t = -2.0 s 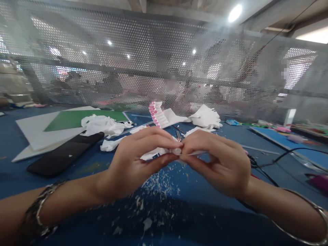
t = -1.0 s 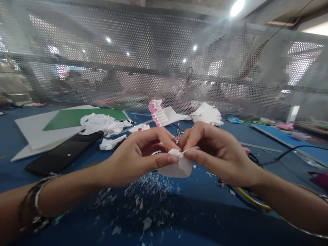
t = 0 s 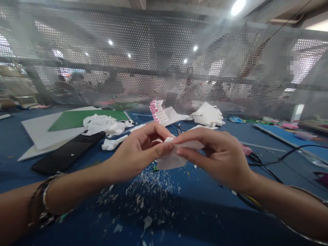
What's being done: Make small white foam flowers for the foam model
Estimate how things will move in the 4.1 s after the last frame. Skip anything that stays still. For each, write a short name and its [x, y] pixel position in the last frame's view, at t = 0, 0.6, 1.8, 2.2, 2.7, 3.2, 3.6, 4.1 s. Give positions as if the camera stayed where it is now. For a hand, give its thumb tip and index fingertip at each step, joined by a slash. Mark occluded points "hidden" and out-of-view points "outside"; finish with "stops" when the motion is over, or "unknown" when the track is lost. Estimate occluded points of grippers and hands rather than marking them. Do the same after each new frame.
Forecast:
white foam flower piece: [173, 152] [175, 155] [179, 159] [182, 161] [175, 157] [178, 159] [181, 160] [177, 158]
left hand: [175, 145]/[172, 144] [177, 151]/[173, 150] [179, 155]/[174, 154] [178, 146]/[177, 150] [174, 141]/[174, 146] [174, 145]/[173, 148] [176, 146]/[174, 148] [176, 142]/[172, 147]
right hand: [179, 153]/[173, 146] [183, 156]/[176, 151] [182, 158]/[183, 154] [190, 153]/[187, 156] [177, 151]/[172, 146] [182, 150]/[174, 151] [180, 145]/[178, 148] [179, 148]/[175, 145]

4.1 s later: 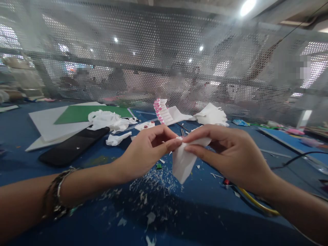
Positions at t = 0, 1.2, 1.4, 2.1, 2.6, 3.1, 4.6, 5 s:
white foam flower piece: [183, 156] [185, 160] [183, 157] [184, 161] [181, 160] [184, 183] [170, 195] [168, 194]
left hand: [183, 140]/[178, 146] [182, 147]/[179, 149] [181, 145]/[181, 147] [184, 153]/[183, 153] [179, 154]/[183, 152] [179, 193]/[193, 181] [178, 189]/[176, 181] [178, 190]/[175, 180]
right hand: [186, 147]/[182, 144] [186, 146]/[189, 150] [184, 145]/[188, 147] [189, 154]/[193, 157] [185, 159]/[189, 159] [183, 191]/[187, 196] [178, 188]/[180, 187] [177, 188]/[181, 188]

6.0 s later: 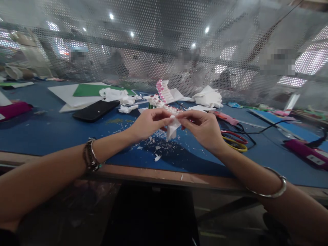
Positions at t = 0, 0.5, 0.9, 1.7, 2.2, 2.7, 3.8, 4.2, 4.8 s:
left hand: [175, 121]/[175, 121] [174, 121]/[174, 122] [174, 120]/[175, 121] [175, 122]/[174, 124] [176, 124]/[176, 125] [176, 127]/[177, 127] [175, 122]/[182, 117] [177, 125]/[181, 122] [176, 123]/[184, 121]
right hand: [179, 120]/[174, 119] [176, 123]/[171, 119] [175, 123]/[171, 121] [178, 127]/[172, 125] [180, 125]/[178, 126] [176, 125]/[180, 128] [180, 124]/[184, 126] [178, 125]/[183, 127] [181, 123]/[180, 123]

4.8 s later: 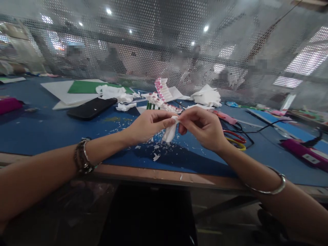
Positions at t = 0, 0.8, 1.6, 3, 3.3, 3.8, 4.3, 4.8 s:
white foam flower piece: [171, 128] [170, 130] [172, 125] [174, 121] [174, 119] [176, 120] [174, 121] [173, 123]
left hand: [175, 122]/[183, 119] [175, 123]/[176, 121] [174, 122]/[180, 119] [173, 122]/[177, 120] [175, 121]/[178, 112] [176, 124]/[183, 116] [172, 123]/[180, 120] [174, 126]/[177, 124]
right hand: [181, 121]/[179, 121] [180, 123]/[176, 123] [177, 125]/[181, 126] [177, 125]/[179, 122] [179, 123]/[180, 124] [178, 124]/[181, 128] [179, 126]/[178, 127] [180, 125]/[178, 127]

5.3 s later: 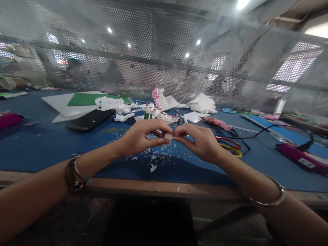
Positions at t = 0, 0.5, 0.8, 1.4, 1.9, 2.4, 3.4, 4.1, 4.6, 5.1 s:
white foam flower piece: [168, 137] [169, 141] [168, 140] [167, 138] [170, 134] [169, 136] [166, 131] [160, 125] [155, 121] [158, 117]
pink hot glue gun: [219, 124] [219, 124] [219, 124] [219, 124] [219, 124] [219, 124] hidden [225, 112] [210, 102] [200, 101]
left hand: [169, 141]/[172, 137] [170, 144]/[172, 140] [170, 141]/[172, 137] [171, 136]/[175, 132] [172, 132]/[179, 128] [171, 136]/[174, 133] [165, 135]/[168, 134] [160, 129]/[164, 128] [159, 124]/[162, 124] [159, 126]/[161, 126]
right hand: [175, 138]/[174, 140] [175, 139]/[176, 141] [174, 137]/[177, 139] [171, 135]/[172, 136] [173, 134]/[174, 135] [172, 138]/[171, 138] [201, 119]/[201, 121] [224, 117]/[223, 117] [207, 109]/[222, 114] [200, 116]/[206, 102]

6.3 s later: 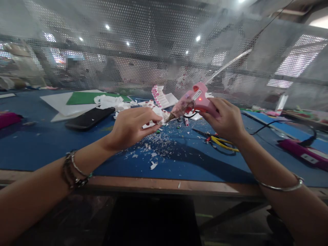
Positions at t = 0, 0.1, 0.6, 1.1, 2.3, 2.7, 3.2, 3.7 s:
white foam flower piece: [159, 116] [159, 116] [158, 115] [160, 119] [170, 129] [170, 130] stops
pink hot glue gun: [195, 102] [196, 101] [197, 101] hidden [227, 123] stops
left hand: [160, 124]/[161, 124] [159, 123]/[160, 124] [159, 122]/[159, 123] [159, 118]/[156, 117] [170, 130]/[168, 128] [171, 131]/[169, 128] [171, 133]/[170, 130] [172, 134]/[170, 130]

